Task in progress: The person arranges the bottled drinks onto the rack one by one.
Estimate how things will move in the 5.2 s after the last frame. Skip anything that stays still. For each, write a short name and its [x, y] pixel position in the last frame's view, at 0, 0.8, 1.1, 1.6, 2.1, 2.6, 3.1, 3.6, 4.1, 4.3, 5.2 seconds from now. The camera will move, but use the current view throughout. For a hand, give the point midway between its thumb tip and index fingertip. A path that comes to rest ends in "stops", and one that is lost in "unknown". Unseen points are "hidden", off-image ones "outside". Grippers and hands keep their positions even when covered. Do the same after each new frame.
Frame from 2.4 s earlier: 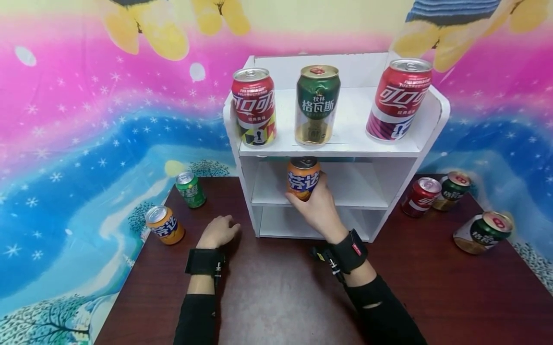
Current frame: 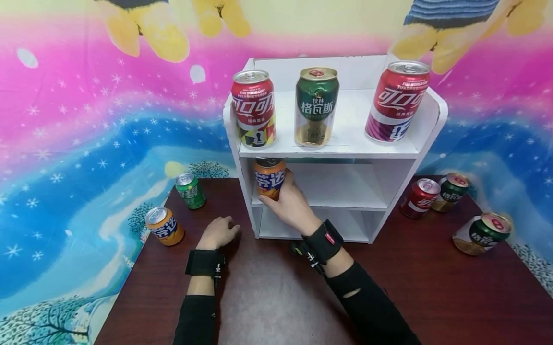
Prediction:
right hand: [273, 181] [269, 182] [269, 180] [268, 180] [267, 179] [272, 180] [291, 206] [311, 226] [344, 242] [357, 245] [378, 253]

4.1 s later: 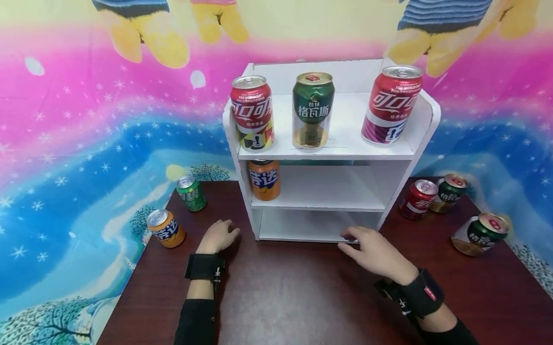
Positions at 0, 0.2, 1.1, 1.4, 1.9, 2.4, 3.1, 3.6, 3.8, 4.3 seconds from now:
orange Fanta can: [166, 229] [166, 229] [168, 227] [169, 226] [168, 227] [168, 227] [165, 227] [165, 227] [166, 225] [173, 217]
left hand: [237, 227] [236, 227] [179, 209] [165, 210] [159, 210] [164, 212] [162, 215] [161, 215] [163, 212] [173, 205]
right hand: [343, 242] [356, 246] [377, 253] [382, 255] stops

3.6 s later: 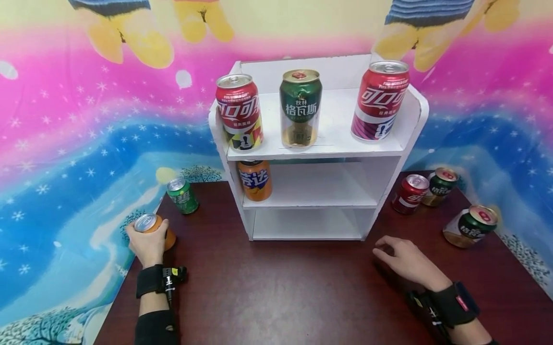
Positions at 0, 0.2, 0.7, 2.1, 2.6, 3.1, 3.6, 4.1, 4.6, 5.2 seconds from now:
orange Fanta can: [156, 231] [156, 229] [163, 221] [216, 228] [256, 217] [290, 206] [301, 197] [304, 191] [303, 186] [300, 182]
left hand: [151, 219] [154, 216] [163, 208] [222, 216] [264, 200] [301, 191] [312, 182] [316, 176] [313, 170] [309, 165]

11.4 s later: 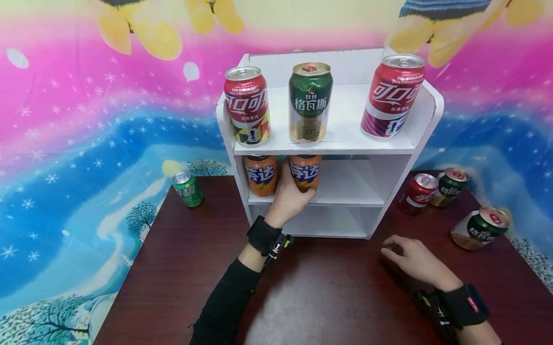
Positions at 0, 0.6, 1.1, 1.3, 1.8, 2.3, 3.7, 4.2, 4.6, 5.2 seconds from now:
left hand: [307, 171] [308, 170] [308, 170] [308, 170] [309, 171] [303, 183] [242, 219] [237, 216] stops
right hand: [385, 249] [384, 249] [384, 249] [384, 250] [385, 250] [384, 250] [444, 251] [486, 242] [486, 227] [492, 223]

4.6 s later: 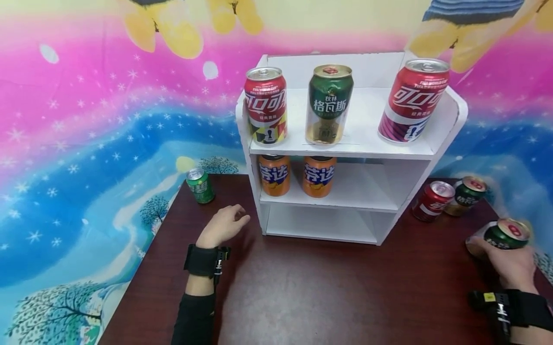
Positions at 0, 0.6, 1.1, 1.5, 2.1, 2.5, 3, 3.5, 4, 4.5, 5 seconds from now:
green and gold kvass can: [498, 240] [497, 239] [486, 229] [466, 224] [457, 232] [455, 232] [418, 222] [395, 208] [388, 196] [379, 191] [377, 186]
right hand: [503, 238] [510, 235] [491, 220] [466, 216] [452, 227] [447, 226] [413, 216] [389, 199] [382, 189] [374, 183] [376, 178]

